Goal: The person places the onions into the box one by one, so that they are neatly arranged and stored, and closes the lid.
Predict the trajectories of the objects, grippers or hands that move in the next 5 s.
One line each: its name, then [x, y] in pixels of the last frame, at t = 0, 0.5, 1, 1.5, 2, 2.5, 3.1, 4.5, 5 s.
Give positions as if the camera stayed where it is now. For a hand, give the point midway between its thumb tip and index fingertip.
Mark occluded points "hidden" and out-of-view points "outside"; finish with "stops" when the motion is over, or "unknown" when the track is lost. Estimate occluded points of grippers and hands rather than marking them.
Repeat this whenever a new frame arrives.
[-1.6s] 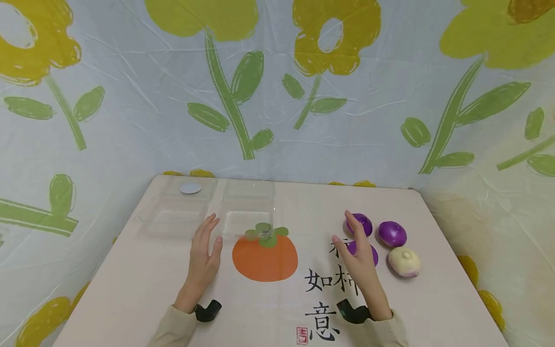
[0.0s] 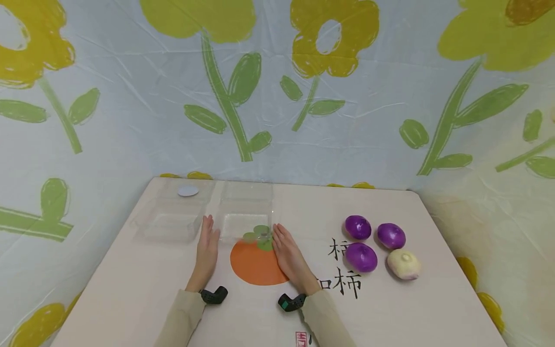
clear plastic clamshell box: [246, 216] [246, 216] [248, 217] [253, 219] [266, 222] [273, 226] [275, 227] [278, 231] [279, 231]
left hand: [212, 223] [217, 218] [221, 221] [228, 226] [241, 228] [251, 233] [254, 238] stops
right hand: [281, 230] [276, 228] [275, 232] [280, 234] [294, 237] [304, 240] [307, 242] [313, 241] [346, 236]

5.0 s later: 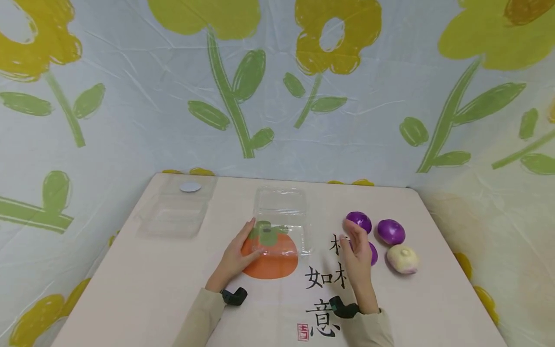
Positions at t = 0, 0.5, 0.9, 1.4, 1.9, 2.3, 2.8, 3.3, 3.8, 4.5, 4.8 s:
purple onion: [363, 254] [363, 254] [361, 251] [361, 251] [360, 250] [360, 251] [359, 249] [355, 243] [349, 234] [327, 222] [314, 221]
right hand: [347, 231] [374, 238] [370, 240] [366, 242] [362, 248] [362, 248] [361, 246] [356, 241] [349, 232] [327, 220] [313, 218]

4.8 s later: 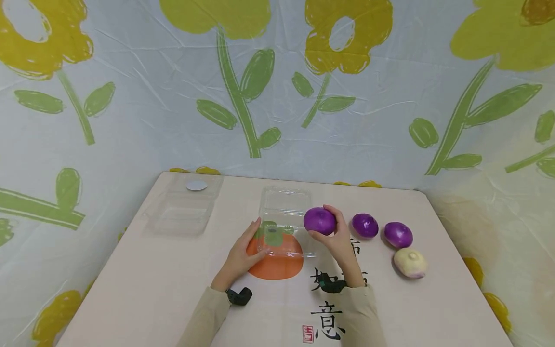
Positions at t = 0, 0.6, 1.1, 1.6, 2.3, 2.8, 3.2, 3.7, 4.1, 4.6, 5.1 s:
purple onion: [320, 222] [295, 225] [287, 230] [284, 233] [279, 232] stops
right hand: [319, 220] [292, 225] [284, 230] [282, 234] [277, 232] [276, 232] unknown

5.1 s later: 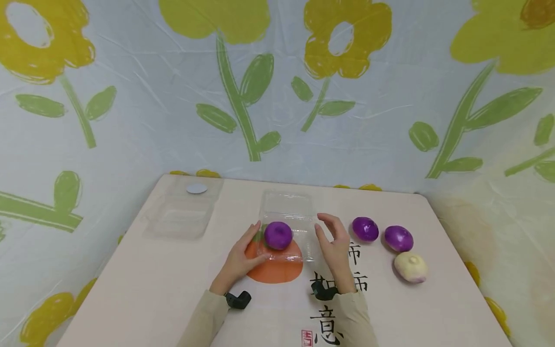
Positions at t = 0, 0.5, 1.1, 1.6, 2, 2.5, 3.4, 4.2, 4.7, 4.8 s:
purple onion: [365, 229] [365, 229] [364, 228] [365, 230] [365, 229] [365, 229] [364, 225] [353, 219] [340, 221] [338, 222]
right hand: [320, 221] [352, 228] [364, 230] [368, 227] [369, 226] [370, 225] [368, 221] [357, 218] [343, 221] [341, 222]

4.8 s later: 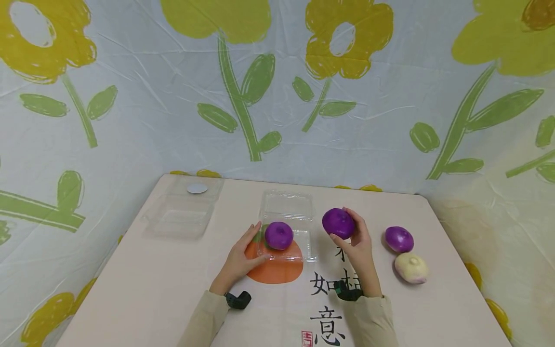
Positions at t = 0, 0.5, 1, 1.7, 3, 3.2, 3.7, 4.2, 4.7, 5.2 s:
purple onion: [338, 223] [327, 229] [319, 235] [309, 239] [302, 246] stops
right hand: [341, 223] [329, 229] [319, 235] [307, 239] [303, 241] [304, 243] [315, 231] [324, 230] [319, 229] [318, 228]

